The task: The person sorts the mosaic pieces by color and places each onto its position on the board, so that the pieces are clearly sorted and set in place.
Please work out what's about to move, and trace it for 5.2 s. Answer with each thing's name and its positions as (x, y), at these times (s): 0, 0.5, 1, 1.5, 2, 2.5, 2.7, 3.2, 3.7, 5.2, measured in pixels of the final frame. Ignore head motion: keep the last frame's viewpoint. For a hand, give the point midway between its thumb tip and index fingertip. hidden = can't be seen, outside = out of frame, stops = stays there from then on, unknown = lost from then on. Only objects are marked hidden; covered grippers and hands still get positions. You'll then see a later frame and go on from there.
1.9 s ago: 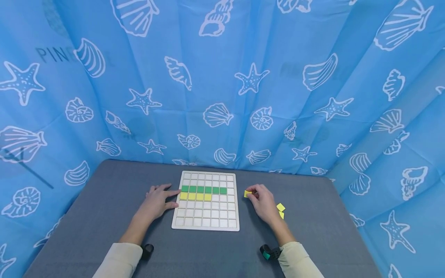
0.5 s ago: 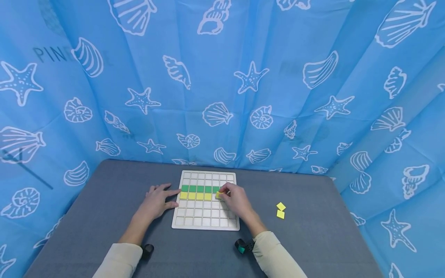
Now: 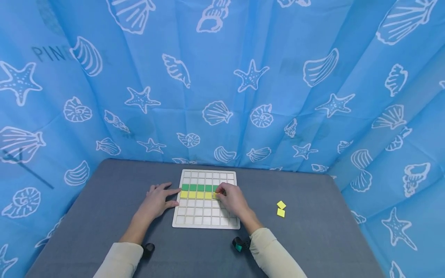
right hand: (220, 195) (221, 195) (220, 198) (226, 185) (232, 185) (241, 188) (247, 189) (265, 191) (276, 196) (284, 204)

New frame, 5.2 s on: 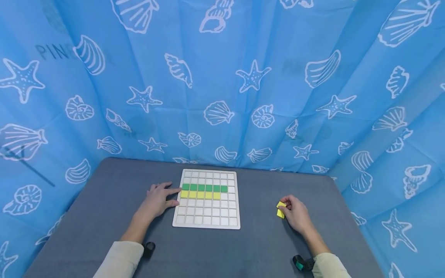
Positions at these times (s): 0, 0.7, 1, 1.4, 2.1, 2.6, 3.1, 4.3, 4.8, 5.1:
yellow square mosaic tile: (282, 205) (276, 201) (271, 200) (264, 197) (246, 194) (235, 195) (226, 194) stops
right hand: (285, 205) (279, 200) (275, 198) (267, 196) (250, 192) (238, 193) (230, 193) (228, 198) (231, 190) (234, 189)

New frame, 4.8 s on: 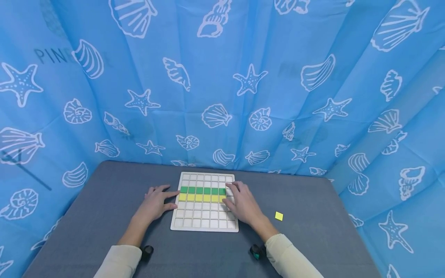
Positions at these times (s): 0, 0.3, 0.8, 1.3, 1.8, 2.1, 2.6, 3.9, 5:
yellow square mosaic tile: (279, 216) (279, 216) (279, 216) (279, 216) (279, 216) (279, 216) (279, 216) (276, 205) (255, 198)
right hand: (229, 192) (232, 192) (242, 195) (256, 198) (270, 202) (276, 204) (280, 208) (281, 206) (260, 196)

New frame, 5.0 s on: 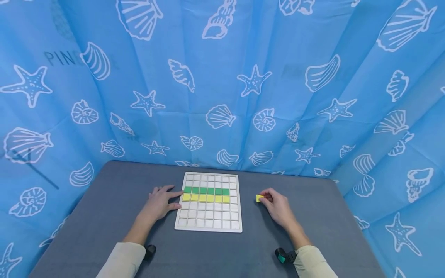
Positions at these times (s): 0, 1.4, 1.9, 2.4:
yellow square mosaic tile: (259, 198) (234, 199) (233, 199) hidden
right hand: (264, 197) (240, 197) (239, 197) unknown

